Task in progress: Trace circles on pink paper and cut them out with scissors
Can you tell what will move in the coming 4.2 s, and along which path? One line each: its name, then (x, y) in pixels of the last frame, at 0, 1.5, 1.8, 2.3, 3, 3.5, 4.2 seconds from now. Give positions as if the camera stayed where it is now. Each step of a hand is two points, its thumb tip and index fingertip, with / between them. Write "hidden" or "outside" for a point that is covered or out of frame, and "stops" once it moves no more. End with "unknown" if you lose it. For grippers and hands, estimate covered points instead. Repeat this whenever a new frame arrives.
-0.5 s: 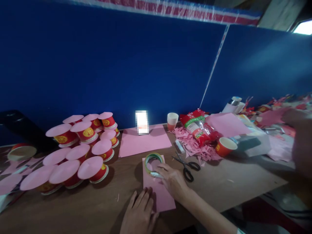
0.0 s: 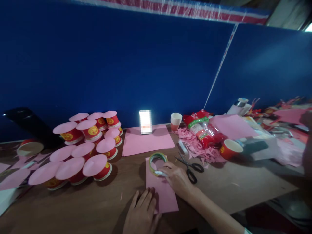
yellow-green tape roll: (158, 164) (158, 165) (157, 171) stops
folded pink paper strip: (162, 186) (162, 186) (161, 184) (149, 186) (134, 177) stops
white marker pen: (161, 174) (172, 169) (176, 167) (181, 170) (188, 192) (186, 202) (186, 202)
left hand: (160, 210)/(159, 195) (160, 210)/(159, 195) (172, 208)/(166, 190) (151, 209)/(153, 193) (129, 192)/(129, 179) (126, 189)/(125, 178) (130, 192)/(127, 180)
right hand: (163, 177)/(158, 172) (169, 171)/(166, 171) (172, 169)/(171, 169) (177, 173)/(173, 171) (183, 194)/(178, 193) (184, 204)/(182, 208) (185, 203)/(182, 207)

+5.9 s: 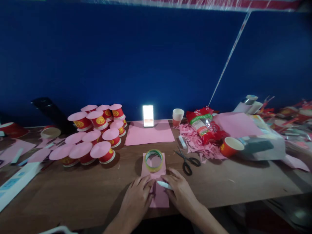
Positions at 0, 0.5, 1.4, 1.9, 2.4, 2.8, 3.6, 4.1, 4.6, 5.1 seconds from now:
white marker pen: (165, 185) (164, 182) (155, 168) (154, 169) (155, 169) (168, 172) (174, 177) stops
left hand: (150, 193)/(155, 181) (153, 191)/(155, 181) (153, 189)/(155, 182) (153, 189)/(154, 183) (153, 189)/(154, 180) (153, 189)/(155, 179) (152, 187)/(155, 179) (149, 190)/(153, 188) (148, 190)/(145, 199) (150, 191)/(147, 199)
right hand: (170, 189)/(160, 179) (168, 185)/(160, 177) (157, 169)/(151, 165) (155, 168)/(150, 166) (157, 169)/(152, 162) (165, 172)/(162, 169) (169, 176)/(166, 171) (170, 176)/(167, 172) (171, 176)/(167, 176) (170, 176)/(168, 179)

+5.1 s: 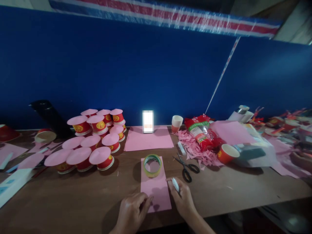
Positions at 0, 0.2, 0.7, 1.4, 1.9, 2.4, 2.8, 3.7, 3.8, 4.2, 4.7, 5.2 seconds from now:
white marker pen: (175, 185) (176, 184) (176, 185) (180, 177) (164, 145) (147, 145) (141, 152) (140, 154) (140, 154) (140, 156) (139, 156) (137, 158)
left hand: (150, 199)/(146, 207) (150, 200)/(146, 208) (154, 183)/(156, 177) (154, 174)/(154, 175) (155, 175)/(155, 174) stops
right hand: (170, 183)/(167, 186) (171, 183)/(167, 187) (171, 183)/(166, 180) (182, 172)/(174, 168) (165, 148)/(163, 145) (145, 144)/(145, 149) (140, 151)/(141, 154) (139, 155)/(140, 156) (139, 155)/(140, 156) (138, 156)/(141, 158) (138, 157)/(140, 158) (136, 159)/(139, 161)

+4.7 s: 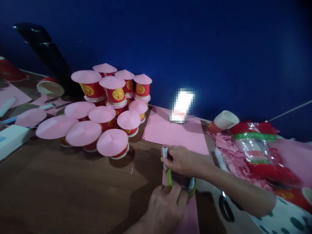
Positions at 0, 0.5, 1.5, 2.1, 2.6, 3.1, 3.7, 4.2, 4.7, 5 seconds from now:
yellow-green tape roll: (181, 181) (181, 182) (181, 181) (182, 179) (183, 179) (184, 178) (187, 181) (186, 180) (187, 183) (194, 194)
white marker pen: (165, 158) (161, 160) (165, 155) (181, 150) (199, 159) (213, 182) (215, 211) (211, 222) outside outside
left hand: (185, 195)/(182, 199) (186, 195)/(183, 197) (183, 194)/(182, 199) (184, 196)/(183, 196) (184, 196)/(183, 193) (184, 196)/(185, 190) (188, 199)/(187, 191) (188, 199)/(187, 189) (188, 203)/(187, 183) (189, 186)/(187, 174)
right hand: (164, 159)/(166, 160) (162, 163)/(164, 165) (163, 155)/(167, 156) (180, 147)/(179, 149) (198, 158)/(196, 160) (212, 182)/(209, 181) (212, 211)/(211, 209) (210, 224)/(209, 222) outside outside

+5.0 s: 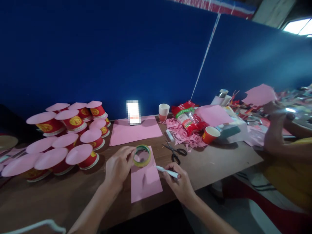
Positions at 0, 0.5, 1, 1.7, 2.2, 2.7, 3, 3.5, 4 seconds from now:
white marker pen: (168, 172) (164, 176) (137, 186) (130, 176) (130, 175) (134, 178) (141, 177) (153, 174) (161, 165)
left hand: (135, 152)/(137, 148) (145, 162)/(148, 145) (143, 163)/(149, 148) (143, 164)/(147, 152) stops
right hand: (166, 172)/(166, 172) (163, 179)/(163, 179) (136, 191)/(134, 185) (129, 179)/(130, 173) (130, 177)/(131, 173) (133, 184)/(134, 175) (143, 184)/(139, 177) (154, 177)/(149, 174) (161, 167)/(157, 165)

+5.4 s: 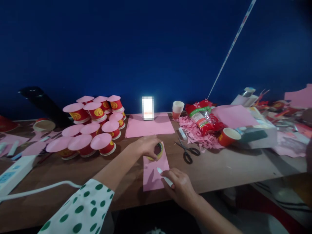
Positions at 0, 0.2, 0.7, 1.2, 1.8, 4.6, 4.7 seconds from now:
yellow-green tape roll: (155, 150) (154, 150) (155, 159) (158, 170) (159, 172) (156, 170) (155, 170)
white marker pen: (166, 177) (174, 181) (195, 178) (193, 174) (194, 175) (170, 161) (169, 161)
left hand: (156, 158)/(160, 147) (157, 157)/(160, 145) (158, 167)/(159, 145) (162, 180)/(161, 153) (163, 181)/(161, 154) unknown
right hand: (166, 180)/(162, 176) (174, 182)/(170, 180) (195, 181)/(192, 175) (192, 177)/(190, 172) (192, 177)/(190, 172) (159, 183)/(162, 159) (158, 183)/(162, 158)

